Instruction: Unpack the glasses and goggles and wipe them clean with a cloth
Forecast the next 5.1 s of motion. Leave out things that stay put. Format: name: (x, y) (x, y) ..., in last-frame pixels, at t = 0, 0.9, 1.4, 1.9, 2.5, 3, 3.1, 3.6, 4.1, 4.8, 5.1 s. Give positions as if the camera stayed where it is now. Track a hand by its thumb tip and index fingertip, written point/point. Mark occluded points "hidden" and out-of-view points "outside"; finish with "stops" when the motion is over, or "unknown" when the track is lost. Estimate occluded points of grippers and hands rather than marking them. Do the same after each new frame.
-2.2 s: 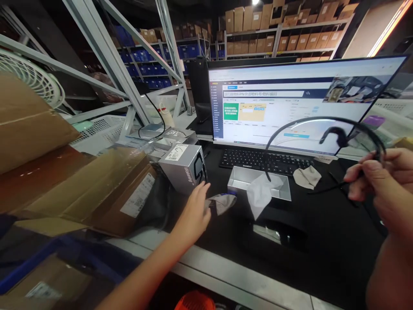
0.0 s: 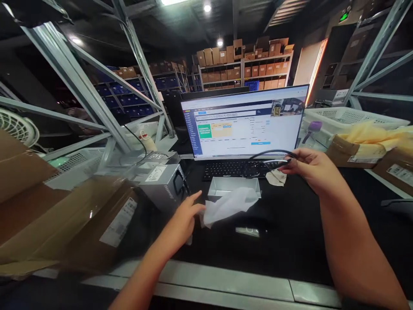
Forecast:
black neckband headphones: (271, 161) (264, 172) (232, 189) hidden hidden hidden hidden hidden hidden hidden hidden
white translucent sleeve bag: (227, 206) (234, 193) (202, 200) (186, 217) (256, 171) (234, 192) (231, 209) (221, 208) (197, 212) hidden hidden
gray drawstring pouch: (181, 227) (181, 227) (181, 227) (181, 227) (187, 222) (200, 215) (200, 222) (199, 220) (190, 225) (220, 211) (225, 210)
left hand: (190, 212)/(205, 209) (231, 199)/(229, 201) (214, 200)/(212, 213) (220, 214)/(219, 228) (217, 214)/(209, 215) (183, 217)/(191, 211) (186, 222)/(197, 220) (193, 232)/(195, 200) (218, 247)/(233, 229) (226, 240)/(228, 246) (209, 254)/(201, 276)
right hand: (284, 159)/(285, 160) (276, 170)/(278, 170) (234, 188)/(239, 187) (222, 214)/(219, 222) (270, 179)/(262, 170) (247, 193)/(240, 188) (238, 203)/(233, 198) (234, 209)/(225, 213) (220, 219)/(207, 221) (231, 203)/(232, 210) (254, 178)/(252, 187)

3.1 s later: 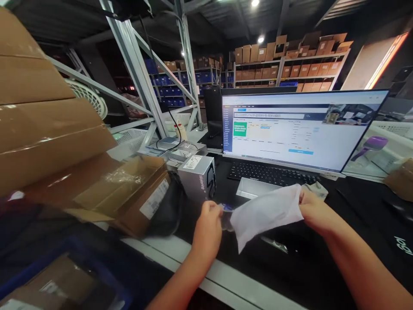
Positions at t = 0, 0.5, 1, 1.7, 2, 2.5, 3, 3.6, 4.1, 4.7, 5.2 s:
white translucent sleeve bag: (266, 215) (251, 212) (229, 209) hidden hidden hidden hidden hidden hidden hidden hidden
gray drawstring pouch: (226, 218) (227, 216) (223, 220) (252, 214) (260, 214) (272, 212) (293, 222) (312, 205) (260, 241) hidden hidden
black zippered case: (279, 245) (279, 245) (279, 245) (279, 245) (279, 245) (279, 245) (279, 248) (279, 253) (275, 267) (273, 246) (262, 243)
left hand: (214, 215)/(224, 216) (220, 226)/(226, 196) (250, 251)/(269, 237) (258, 246)/(258, 253) (238, 254)/(226, 273) (243, 220)/(239, 230) (267, 223)/(278, 225) (265, 261)/(269, 248) (256, 265)/(265, 261) (255, 270)/(254, 236) (229, 252)/(230, 247)
right hand: (278, 212)/(271, 204) (269, 216)/(259, 217) (256, 223)/(242, 221) (263, 208)/(263, 215) (302, 188)/(292, 198) (354, 204)/(343, 207) (285, 202)/(274, 198) (306, 204)/(308, 171) (277, 251)/(261, 235) (297, 286)/(278, 240) (277, 257)/(257, 222)

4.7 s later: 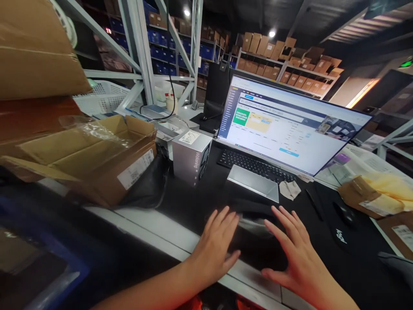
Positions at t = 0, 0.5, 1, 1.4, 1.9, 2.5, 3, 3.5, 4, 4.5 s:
black zippered case: (253, 228) (241, 226) (242, 230) (243, 233) (254, 235) (282, 246) (293, 236) (287, 231) (283, 227) (259, 206)
silver inner box tray: (254, 183) (254, 183) (254, 183) (254, 183) (254, 183) (254, 183) (254, 183) (259, 199) (244, 211) (259, 208)
left hand: (235, 247)/(241, 218) (211, 230)/(212, 226) (262, 221)/(255, 226) (261, 252)/(256, 215) (236, 235)/(248, 213) (238, 250)/(274, 219) (263, 236)/(291, 223) (238, 198)/(237, 204) (243, 223)/(238, 226) (239, 201)/(237, 183)
right hand: (269, 261)/(264, 222) (256, 237)/(245, 206) (240, 232)/(236, 212) (247, 223)/(236, 211) (286, 236)/(275, 224) (311, 211)/(295, 212) (295, 256)/(308, 216) unknown

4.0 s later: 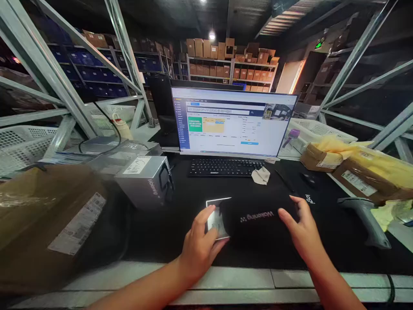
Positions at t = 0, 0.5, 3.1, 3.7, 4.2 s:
black zippered case: (258, 219) (234, 206) hidden hidden hidden
silver inner box tray: (219, 220) (235, 209) hidden hidden hidden
silver headphone box: (146, 182) (146, 182) hidden (220, 208) (220, 207)
gray barcode scanner: (363, 217) (363, 217) (363, 217) (364, 216) (295, 224)
left hand: (220, 233)/(216, 238) (211, 212)/(201, 197) unknown
right hand: (282, 206)/(285, 196) (255, 201)/(261, 207) (265, 241)/(258, 201) (367, 198)/(367, 208) (302, 251)/(298, 241)

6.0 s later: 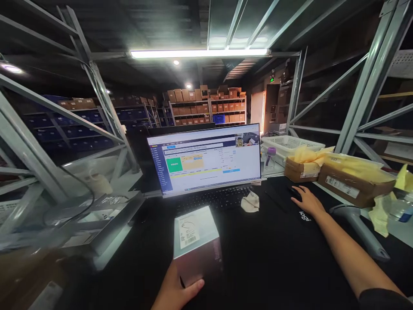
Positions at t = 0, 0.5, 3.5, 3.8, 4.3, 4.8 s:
yellow sticker sheet: hidden hidden (231, 306) (211, 304) (214, 245) (204, 302)
left hand: (201, 276)/(191, 254) (201, 281)/(194, 269) (224, 269)/(229, 253) (218, 262)/(224, 259) (211, 271)/(218, 271) (208, 265)/(217, 268)
right hand: (299, 198)/(296, 188) (298, 196)/(295, 189) outside (234, 253)/(221, 256) (221, 247)/(213, 257) (227, 260)/(218, 262)

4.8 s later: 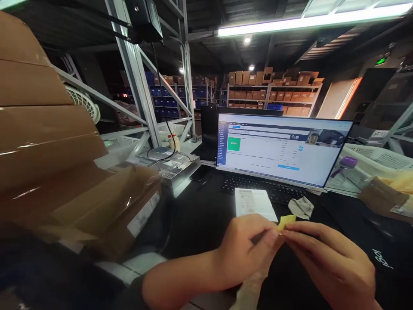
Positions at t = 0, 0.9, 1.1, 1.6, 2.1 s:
yellow sticker sheet: (268, 258) (194, 192) (181, 186) (190, 181) (193, 184)
left hand: (278, 234)/(282, 241) (184, 155)/(185, 158) (172, 154)/(172, 155) (185, 153)/(184, 156) (188, 152)/(189, 155)
right hand: (293, 241)/(286, 237) (263, 199)/(262, 205) (261, 199)/(259, 205) (259, 202)/(262, 197) (197, 202)/(199, 199)

